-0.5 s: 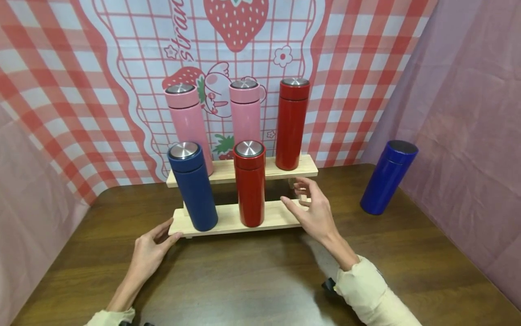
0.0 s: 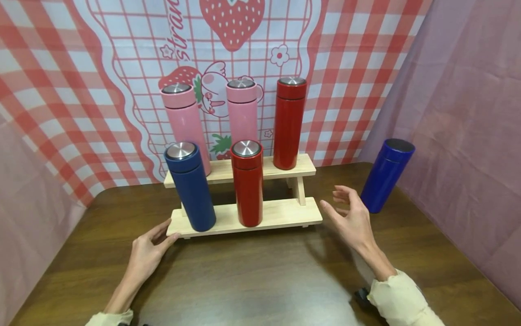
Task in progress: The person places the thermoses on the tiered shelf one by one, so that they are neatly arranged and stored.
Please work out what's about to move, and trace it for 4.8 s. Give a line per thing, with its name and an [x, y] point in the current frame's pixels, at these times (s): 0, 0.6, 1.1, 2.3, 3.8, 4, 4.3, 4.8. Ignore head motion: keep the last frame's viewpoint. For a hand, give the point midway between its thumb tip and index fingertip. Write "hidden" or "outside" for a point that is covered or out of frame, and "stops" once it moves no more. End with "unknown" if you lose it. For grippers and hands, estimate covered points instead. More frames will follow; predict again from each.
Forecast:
glossy royal blue thermos with black top: [386, 175] [386, 175] [386, 175] [385, 175] [385, 181] [383, 181] [378, 179] [367, 173]
right hand: [334, 194] [374, 198] [390, 194] [388, 181] [386, 186] [384, 187] [379, 185] [368, 182]

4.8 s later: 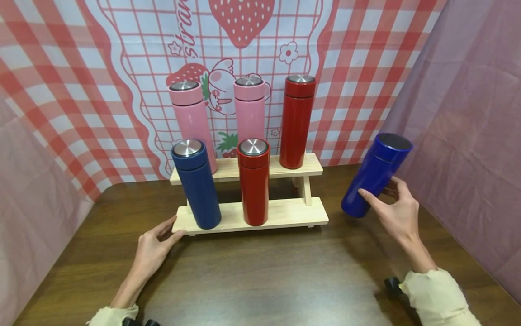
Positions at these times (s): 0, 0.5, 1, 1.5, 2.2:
glossy royal blue thermos with black top: [376, 175] [362, 174] [336, 177] [316, 178] [306, 179]
right hand: [376, 184] [362, 183] [339, 185] [320, 186] [312, 187]

